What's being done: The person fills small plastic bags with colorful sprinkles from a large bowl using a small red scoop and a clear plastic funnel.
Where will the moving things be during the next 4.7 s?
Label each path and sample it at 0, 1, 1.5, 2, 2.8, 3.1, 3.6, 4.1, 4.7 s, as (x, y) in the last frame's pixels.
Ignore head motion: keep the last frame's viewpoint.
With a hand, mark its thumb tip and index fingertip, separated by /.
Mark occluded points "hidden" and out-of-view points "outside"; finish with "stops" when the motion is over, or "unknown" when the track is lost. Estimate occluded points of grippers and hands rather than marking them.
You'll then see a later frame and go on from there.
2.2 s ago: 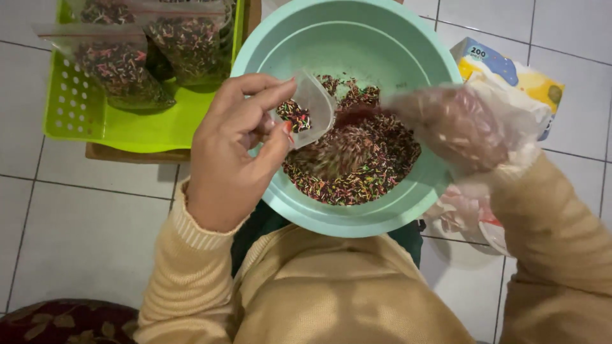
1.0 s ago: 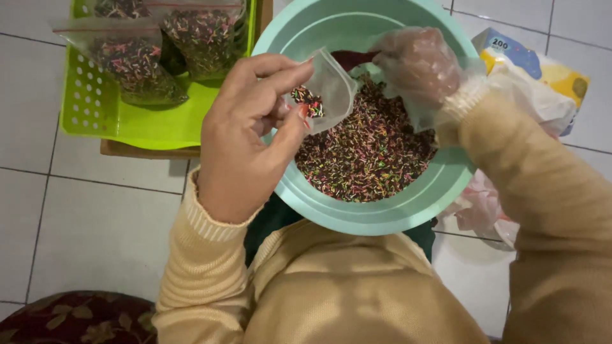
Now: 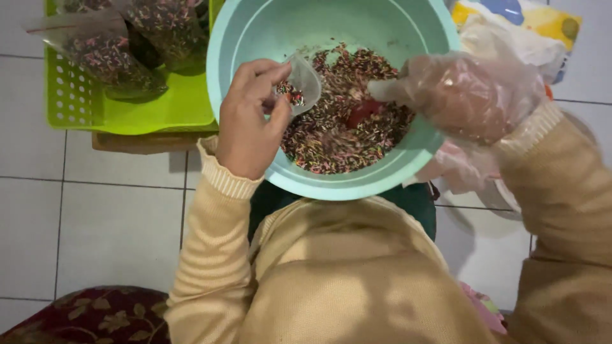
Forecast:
small clear plastic bag: (295, 88) (299, 92) (301, 95) (301, 93) (303, 95) (304, 95) (306, 97) stops
small red scoop: (363, 112) (407, 105) (395, 91) (391, 76) (393, 108) (394, 84) (407, 99) (393, 92) (372, 97)
left hand: (280, 93)/(289, 65) (287, 102)/(290, 80) (289, 107)/(290, 78) (290, 104)/(291, 75) (293, 106)/(293, 75) (298, 106)/(295, 74) (296, 113)/(299, 74) (298, 112)/(300, 75) (298, 115)/(298, 80)
right hand: (481, 126)/(430, 102) (438, 110)/(432, 102) (442, 90)/(433, 82) (431, 82)/(420, 67) (445, 133)/(431, 109) (419, 88)/(407, 81) (452, 86)/(437, 85) (432, 95)/(422, 87) (438, 104)/(418, 92)

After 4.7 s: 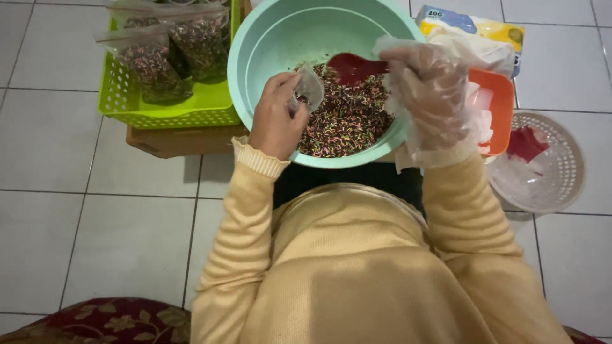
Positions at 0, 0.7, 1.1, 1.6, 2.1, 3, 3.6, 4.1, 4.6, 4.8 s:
small red scoop: (353, 68) (364, 88) (328, 79) (348, 84) (338, 74) (367, 89) (356, 78) (366, 75) (367, 81) (361, 70)
right hand: (404, 70)/(386, 58) (393, 74)/(390, 73) (376, 81)/(363, 75) (370, 75)/(358, 79) (388, 74)/(374, 71) (393, 88)/(387, 96) (407, 66)/(394, 64) (389, 85)/(384, 72) (404, 65)/(389, 64) (402, 65)/(393, 59)

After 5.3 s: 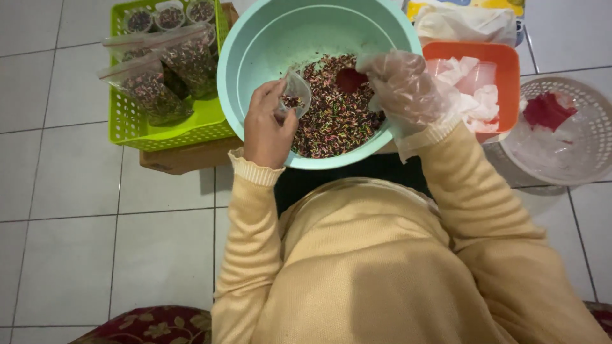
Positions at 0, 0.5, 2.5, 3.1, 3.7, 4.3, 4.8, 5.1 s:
small red scoop: (351, 79) (335, 69) (341, 81) (352, 76) (326, 48) (337, 65) (328, 54) (339, 81)
right hand: (393, 78)/(363, 73) (390, 75)/(374, 57) (378, 72)/(366, 68) (382, 56)/(373, 59) (364, 45)/(353, 46) (375, 38)/(359, 46) (371, 58)/(353, 47) (367, 63)/(346, 63)

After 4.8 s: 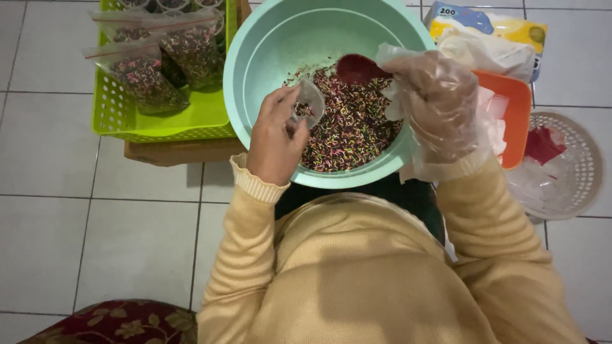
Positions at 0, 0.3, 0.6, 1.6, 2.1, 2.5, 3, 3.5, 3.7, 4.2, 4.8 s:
small red scoop: (360, 70) (362, 97) (365, 85) (363, 93) (360, 79) (370, 83) (367, 93) (340, 87) (380, 85) (376, 98) (341, 89)
right hand: (404, 81)/(390, 69) (394, 82)/(373, 80) (413, 65)/(397, 68) (401, 76)/(384, 80) (398, 91)/(394, 78) (403, 95)/(386, 91) (407, 87)/(386, 78) (380, 102)/(372, 94) (421, 115)/(409, 87) (407, 100)/(397, 84) (381, 97)/(374, 85)

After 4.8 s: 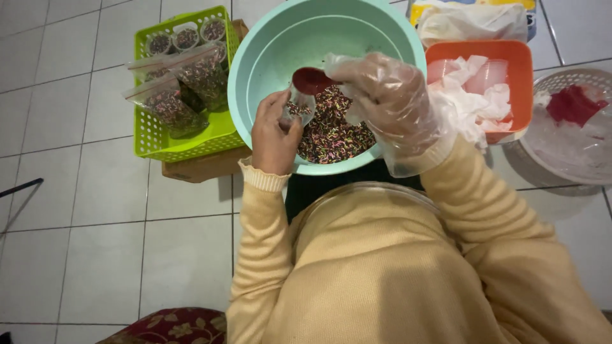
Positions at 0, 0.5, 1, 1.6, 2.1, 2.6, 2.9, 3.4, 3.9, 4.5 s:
small red scoop: (313, 80) (338, 71) (352, 88) (304, 89) (358, 97) (333, 86) (338, 74) (352, 88) (309, 80) (344, 91)
right hand: (352, 81)/(337, 71) (378, 78)/(369, 63) (381, 64)/(367, 73) (355, 81)/(338, 82) (391, 77)/(372, 85) (379, 69)/(361, 72) (378, 70)/(360, 68) (382, 73)/(366, 73) (358, 83)/(337, 78) (367, 81)/(353, 76)

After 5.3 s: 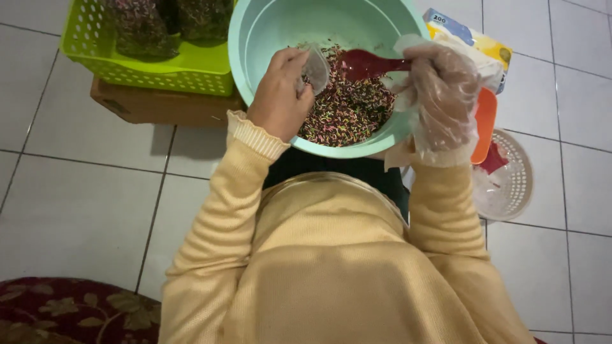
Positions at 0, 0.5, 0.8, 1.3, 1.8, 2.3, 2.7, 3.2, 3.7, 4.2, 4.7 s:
small red scoop: (365, 65) (368, 66) (367, 83) (368, 66) (372, 58) (369, 74) (383, 53) (405, 62) (382, 72) (394, 59) (400, 66)
right hand: (417, 59)/(405, 56) (402, 70)/(393, 64) (405, 70)/(388, 71) (419, 58)/(406, 60) (404, 76)/(399, 55) (401, 64)/(388, 61) (463, 67)/(415, 48) (415, 72)/(414, 59) (409, 61)/(399, 58) (436, 55)/(422, 47) (413, 73)/(411, 81)

